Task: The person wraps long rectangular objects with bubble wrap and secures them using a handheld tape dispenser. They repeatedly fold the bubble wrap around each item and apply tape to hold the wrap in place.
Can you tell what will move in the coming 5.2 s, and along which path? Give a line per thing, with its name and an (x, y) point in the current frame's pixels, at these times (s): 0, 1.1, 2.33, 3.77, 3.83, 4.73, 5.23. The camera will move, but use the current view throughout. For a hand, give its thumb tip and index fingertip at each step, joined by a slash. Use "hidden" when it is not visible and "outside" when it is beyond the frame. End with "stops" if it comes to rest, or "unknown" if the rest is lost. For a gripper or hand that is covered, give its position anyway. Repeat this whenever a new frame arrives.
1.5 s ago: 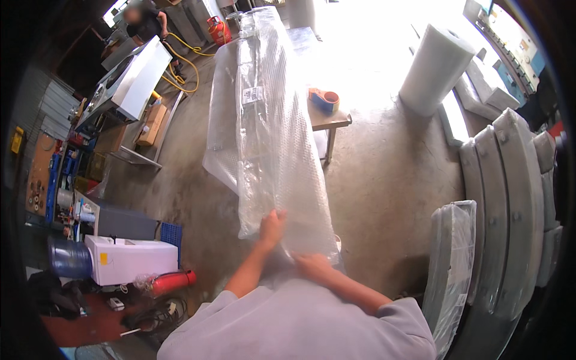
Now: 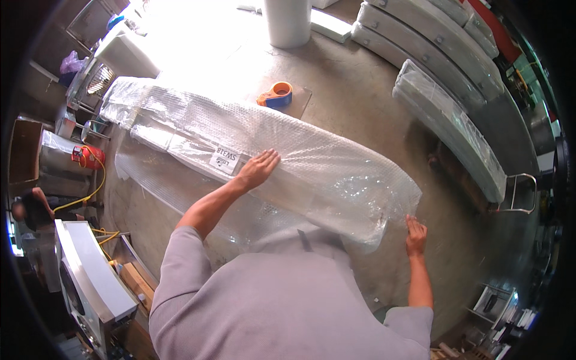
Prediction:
blue and orange tape dispenser: (277, 94) (277, 94) (270, 127) (255, 136) (253, 138) (231, 214) (241, 211)
bubble wrap sheet around long item: (265, 166) (246, 148) (231, 144) (210, 146) (211, 148) (213, 150) (217, 149)
left hand: (269, 166)/(277, 155) (274, 154)/(262, 128) (262, 157)/(254, 129) (251, 100)/(266, 114) (253, 101)/(267, 117) (257, 183)/(260, 150) (242, 189)/(248, 155)
right hand: (412, 227)/(409, 215) (339, 197)/(348, 179) (286, 115)/(278, 122) (265, 121)/(259, 136) (265, 122)/(258, 139) (240, 200)/(236, 213) (242, 194)/(240, 207)

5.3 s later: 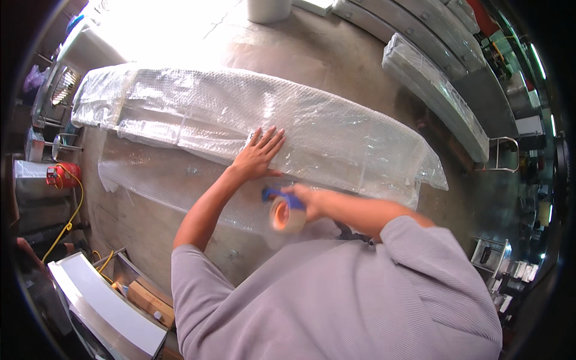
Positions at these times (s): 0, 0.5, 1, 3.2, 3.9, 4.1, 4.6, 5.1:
blue and orange tape dispenser: (285, 209) (361, 208) (396, 219) (366, 236) (362, 250) (389, 246) (446, 158) (427, 138)
bubble wrap sheet around long item: (248, 135) (304, 147) (371, 154) (366, 168) (325, 148) (325, 148) (284, 157) (239, 132)
left hand: (281, 176)/(282, 137) (270, 178)/(277, 139) (410, 181)/(420, 183) (411, 190)/(410, 182) (373, 203)/(395, 191) (385, 215)/(400, 197) (325, 219)/(318, 225) (288, 225)/(257, 235)
right hand: (279, 193)/(277, 208) (367, 207)/(357, 222) (402, 221)/(388, 224) (371, 238)/(360, 244) (369, 246)/(360, 251) (394, 243)/(386, 248) (445, 165)/(441, 163) (430, 144)/(423, 145)

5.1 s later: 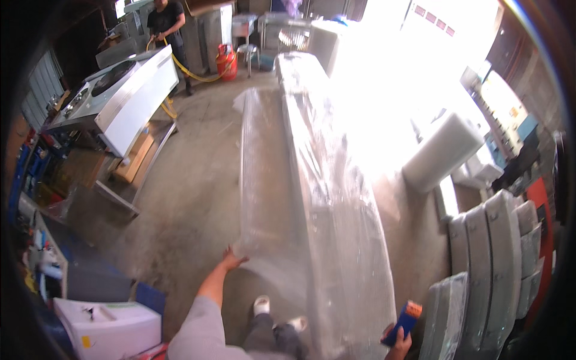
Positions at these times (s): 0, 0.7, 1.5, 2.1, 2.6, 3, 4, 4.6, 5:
blue and orange tape dispenser: (402, 324) (404, 299) (410, 323) (429, 333) (413, 264) (395, 217) stops
bubble wrap sheet around long item: (315, 193) (300, 187) (343, 225) (334, 238) (349, 231) (343, 220) (344, 235) (343, 254) (345, 261)
left hand: (252, 262)/(233, 239) (256, 308)/(250, 304) (324, 329)/(318, 328) (364, 321)/(359, 305) (357, 329)/(345, 321) (355, 332)/(345, 327) (362, 338)/(353, 335) outside outside
right hand: (400, 328)/(394, 327) (408, 301)/(401, 302) (410, 325)/(406, 324) (426, 340)/(424, 340) (408, 270)/(410, 263) (389, 223)/(390, 217) (356, 279)/(328, 300) (350, 272)/(344, 280) (348, 265)/(339, 277)

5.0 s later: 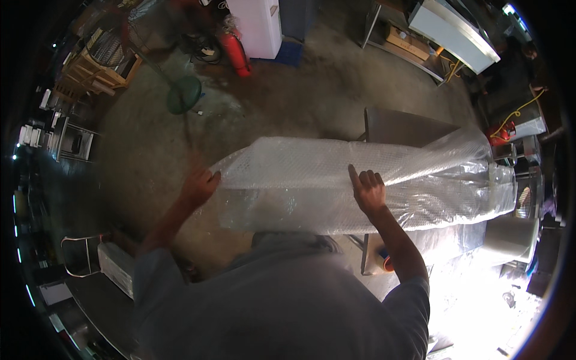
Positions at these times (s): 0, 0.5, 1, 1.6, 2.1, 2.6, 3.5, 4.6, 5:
blue and orange tape dispenser: (386, 261) (386, 261) (386, 261) (386, 261) (386, 261) (386, 261) (418, 260) (284, 199) (298, 247)
bubble wrap sheet around long item: (360, 183) (369, 186) (374, 187) (375, 188) (377, 186) (374, 188) (381, 187) (322, 183) (337, 185)
left hand: (216, 180)/(217, 176) (215, 195)/(220, 186) (235, 192)/(239, 177) (219, 186)/(227, 176) (224, 208)/(233, 197) (273, 184)/(260, 160) (269, 188)/(254, 163) (273, 190)/(261, 167) (273, 188)/(263, 165)
right hand: (358, 183)/(351, 165) (369, 204)/(361, 186) (364, 200)/(367, 182) (364, 189)/(358, 170) (357, 204)/(349, 186) (357, 212)/(350, 190) (413, 259)/(413, 265) (304, 185)/(304, 195) (306, 244)/(304, 258)

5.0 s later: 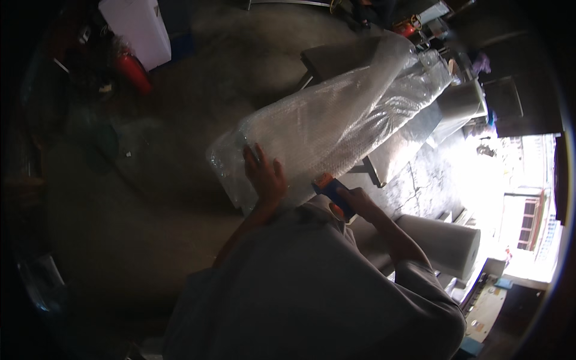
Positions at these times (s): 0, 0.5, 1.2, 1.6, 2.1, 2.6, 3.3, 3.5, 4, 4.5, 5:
blue and orange tape dispenser: (335, 195) (361, 207) (369, 227) (403, 217) (413, 237) (454, 166) (464, 119) (459, 108) (443, 83) (434, 75) (417, 61)
bubble wrap sheet around long item: (337, 121) (347, 118) (287, 58) (287, 58) (287, 58) (287, 58) (401, 79) (401, 77) (411, 69) (418, 59) (439, 62)
left hand: (278, 161)/(256, 145) (280, 165)/(264, 146) (297, 187)/(303, 159) (365, 179)/(370, 160) (437, 149)/(439, 141) (439, 86)/(437, 78) (392, 54)/(381, 52) (394, 60)/(387, 58) (398, 37)/(387, 31) (396, 33)/(391, 30) (443, 71)/(440, 68)
right hand: (339, 189)/(341, 203) (328, 207)/(324, 215) (333, 213)/(327, 219) (379, 215)/(368, 223) (401, 239)/(393, 242) (444, 170)/(441, 174) (447, 114)/(447, 119) (447, 106)/(447, 111) (437, 85)/(438, 87) (430, 77)/(432, 81) (413, 62)/(413, 64)

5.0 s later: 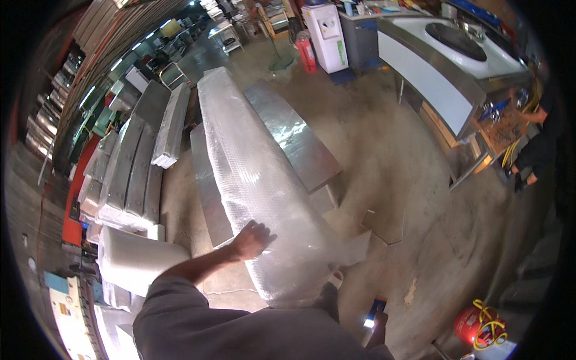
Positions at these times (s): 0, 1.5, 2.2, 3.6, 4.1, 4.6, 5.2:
blue and orange tape dispenser: (375, 312) (311, 167) (311, 167) (311, 167) (311, 167) (313, 168) (258, 170)
bubble wrap sheet around long item: (256, 184) (262, 201) (266, 229) (251, 189) (245, 180) (248, 174) (252, 174)
left hand: (266, 242)/(273, 236) (306, 278)/(288, 256) (289, 276)/(269, 265) (282, 298)/(285, 279) (248, 214)/(253, 194) (233, 226)/(247, 202) (232, 224)/(247, 208)
right hand: (377, 305)/(377, 314) (325, 273)/(310, 240) (313, 312)/(302, 301) (276, 246)/(280, 231) (277, 255)/(286, 243) (317, 176)/(324, 166) (274, 171)/(270, 177)

